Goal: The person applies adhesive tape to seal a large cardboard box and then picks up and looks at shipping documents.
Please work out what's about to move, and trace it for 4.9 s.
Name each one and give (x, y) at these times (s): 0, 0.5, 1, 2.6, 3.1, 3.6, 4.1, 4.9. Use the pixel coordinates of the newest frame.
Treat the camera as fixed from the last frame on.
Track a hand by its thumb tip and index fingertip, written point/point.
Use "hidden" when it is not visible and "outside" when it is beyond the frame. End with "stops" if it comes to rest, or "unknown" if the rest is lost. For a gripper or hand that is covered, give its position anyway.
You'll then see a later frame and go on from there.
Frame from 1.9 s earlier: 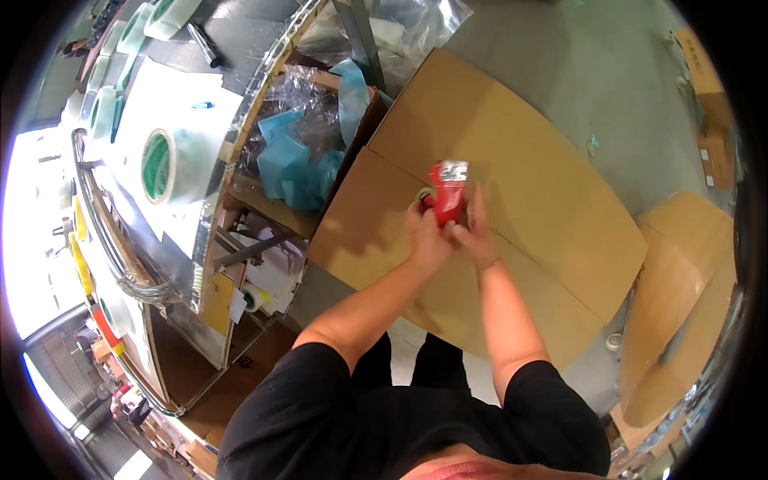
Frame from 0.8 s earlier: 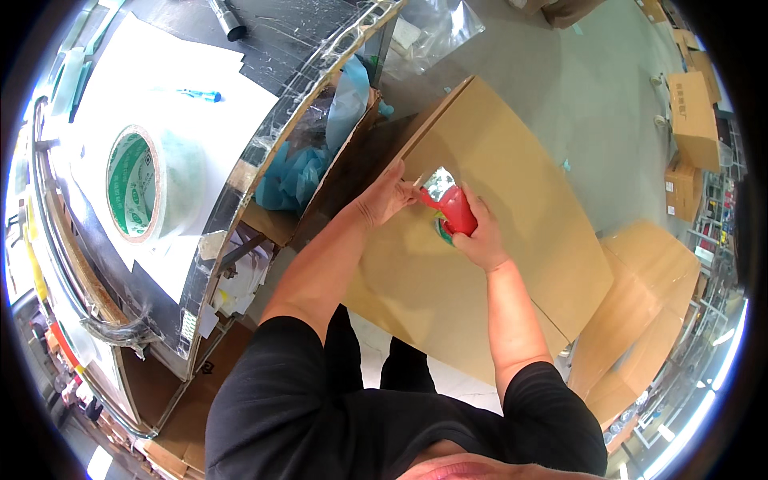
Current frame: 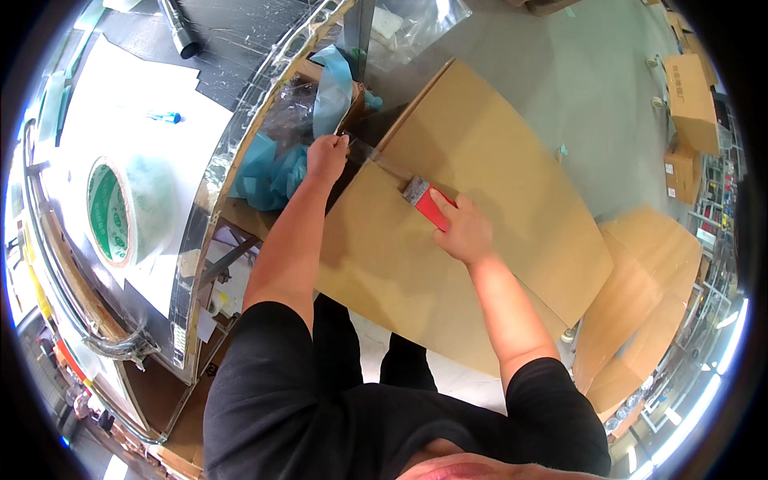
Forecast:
red tape dispenser with tape roll: (430, 205) (431, 206) (516, 277) (569, 329) (568, 323) (551, 343) (477, 330) (462, 320)
left hand: (345, 138)/(345, 148) (366, 146)/(359, 153) (362, 141)/(349, 149) (557, 318)/(565, 300) (549, 331)/(552, 322) (548, 318)/(543, 326) (306, 216)/(296, 225) (388, 249)/(358, 229)
right hand: (443, 232)/(437, 196) (445, 232)/(438, 196) (525, 297)/(522, 268) (571, 341)/(571, 326) (568, 329)/(567, 320) (552, 359)/(556, 332) (484, 345)/(480, 324) (472, 339)/(469, 314)

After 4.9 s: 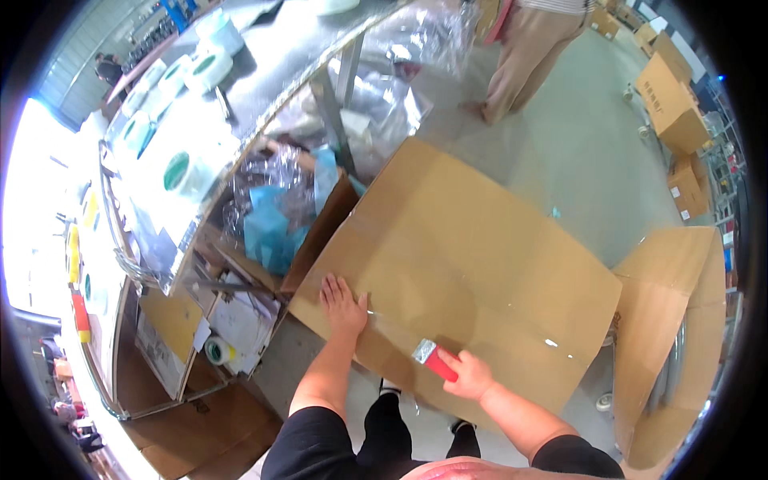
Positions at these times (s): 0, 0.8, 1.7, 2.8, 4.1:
red tape dispenser with tape roll: (437, 361) (561, 418) (561, 443) (491, 358) (518, 376)
right hand: (451, 383)/(444, 354) (563, 435)/(561, 416) (561, 440)/(560, 438) (498, 372)/(486, 360) (526, 389)/(518, 373)

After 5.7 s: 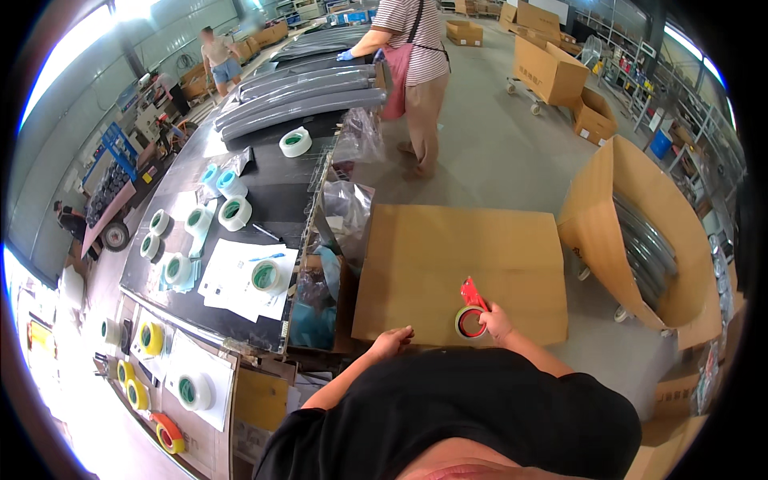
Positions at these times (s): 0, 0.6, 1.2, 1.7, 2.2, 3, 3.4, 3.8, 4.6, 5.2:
red tape dispenser with tape roll: (473, 312) (494, 310) (497, 309) (471, 317) (424, 331) (442, 348) (450, 342) (440, 348) (474, 349) (587, 340)
left hand: (408, 327)/(414, 335) (435, 333)/(437, 339) (446, 335)/(444, 337) (432, 332)/(431, 339) (397, 328)/(409, 333) (345, 342)/(348, 348) (358, 342)/(352, 346) (362, 336)/(359, 337) (431, 338)/(415, 325) (422, 336)/(410, 322)
right hand: (481, 320)/(475, 302) (502, 316)/(496, 301) (505, 314)/(496, 302) (481, 316)/(471, 306) (436, 340)/(426, 319) (457, 356)/(442, 343) (457, 354)/(443, 339) (456, 355)/(441, 340) (492, 358)/(476, 344) (597, 346)/(586, 338)

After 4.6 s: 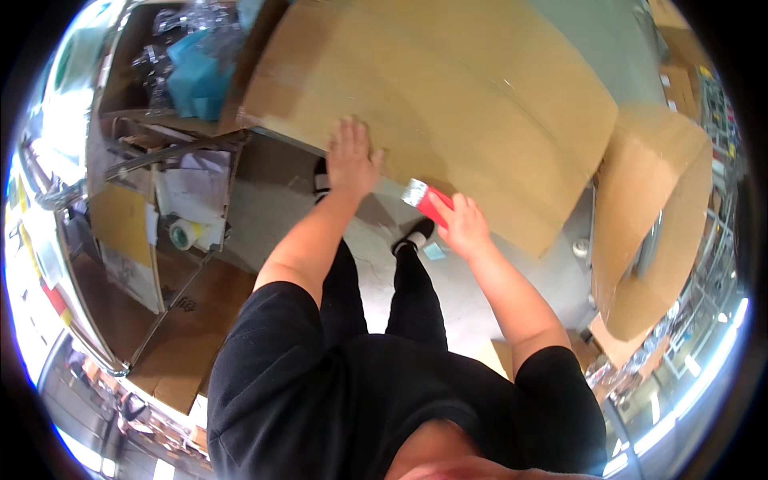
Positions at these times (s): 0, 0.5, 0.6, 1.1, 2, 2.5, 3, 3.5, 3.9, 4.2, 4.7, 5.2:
red tape dispenser with tape roll: (428, 203) (555, 274) (551, 268) (533, 272) (456, 290) (490, 325) (501, 279) (479, 319) (460, 335) (437, 347) (478, 335) (451, 309)
large closed cardboard box: (438, 84) (438, 84) (438, 84) (438, 84) (463, 95) (536, 228) (536, 228) (536, 228) (536, 228) (512, 210) (499, 210) (499, 210)
left hand: (372, 151)/(353, 122) (359, 141)/(346, 114) (355, 140)/(345, 114) (420, 199)/(451, 170) (268, 148)/(268, 136) (453, 295)/(442, 297) (489, 244)/(483, 250) (421, 57)/(417, 52) (424, 71)/(416, 70) (409, 78)/(402, 77) (416, 94)/(411, 91) (454, 275)/(445, 278)
right hand: (446, 231)/(435, 199) (558, 290)/(556, 271) (556, 285)/(555, 266) (528, 257)/(531, 259) (472, 288)/(461, 283) (494, 336)/(496, 311) (488, 300)/(510, 282) (476, 337)/(481, 321) (461, 341)/(468, 332) (439, 352)/(446, 345) (477, 348)/(486, 328) (442, 327)/(464, 311)

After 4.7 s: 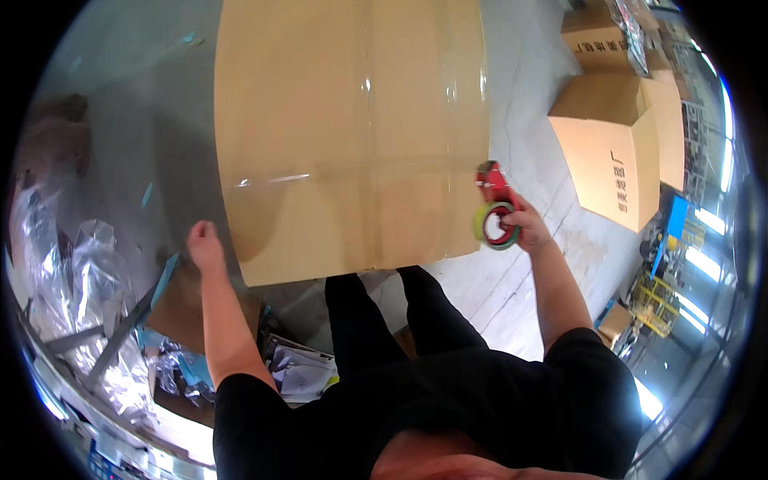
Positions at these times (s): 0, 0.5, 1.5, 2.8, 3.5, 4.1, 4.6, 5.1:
red tape dispenser with tape roll: (497, 210) (421, 277) (448, 261) (555, 257) (533, 211) (469, 164) (477, 175) (513, 292)
large closed cardboard box: (358, 120) (358, 120) (358, 120) (416, 138) (427, 122) stops
left hand: (219, 221)/(218, 221) (380, 265)/(390, 260) (238, 263)/(229, 265) (454, 299)/(420, 294) (514, 186)/(513, 191) (290, 26)/(280, 23) (402, 99)/(389, 63) (485, 202)/(493, 179)
right hand: (509, 223)/(496, 191) (446, 280)/(424, 271) (466, 271)/(448, 259) (555, 249)/(554, 245) (533, 235)/(544, 203) (475, 185)/(475, 157) (481, 199)/(482, 171) (510, 299)/(511, 292)

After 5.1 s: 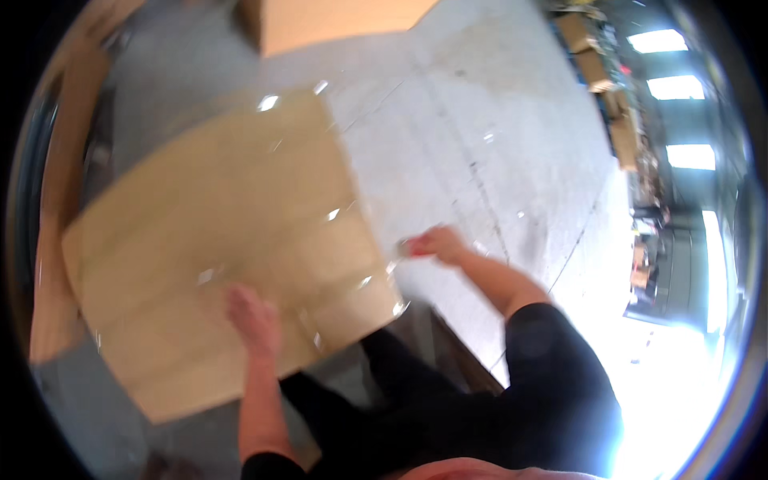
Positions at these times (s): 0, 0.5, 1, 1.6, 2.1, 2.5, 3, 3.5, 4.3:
red tape dispenser with tape roll: (416, 247) (425, 247) (343, 328) (240, 410) (236, 404) (238, 403) (313, 369) (385, 322) (415, 305)
left hand: (260, 305)/(236, 291) (383, 272)/(371, 254) (297, 323)/(313, 319) (182, 416)/(189, 414) (156, 403)/(162, 404) (153, 412)/(155, 411) (166, 410)/(160, 412) (226, 386)/(202, 389) (261, 379)/(236, 355)
right hand: (423, 257)/(417, 248) (427, 253)/(422, 241) (366, 341)/(337, 316) (264, 417)/(234, 409) (257, 411)/(230, 402) (257, 408)/(231, 399) (337, 374)/(307, 367) (410, 326)/(383, 320) (414, 313)/(412, 304)

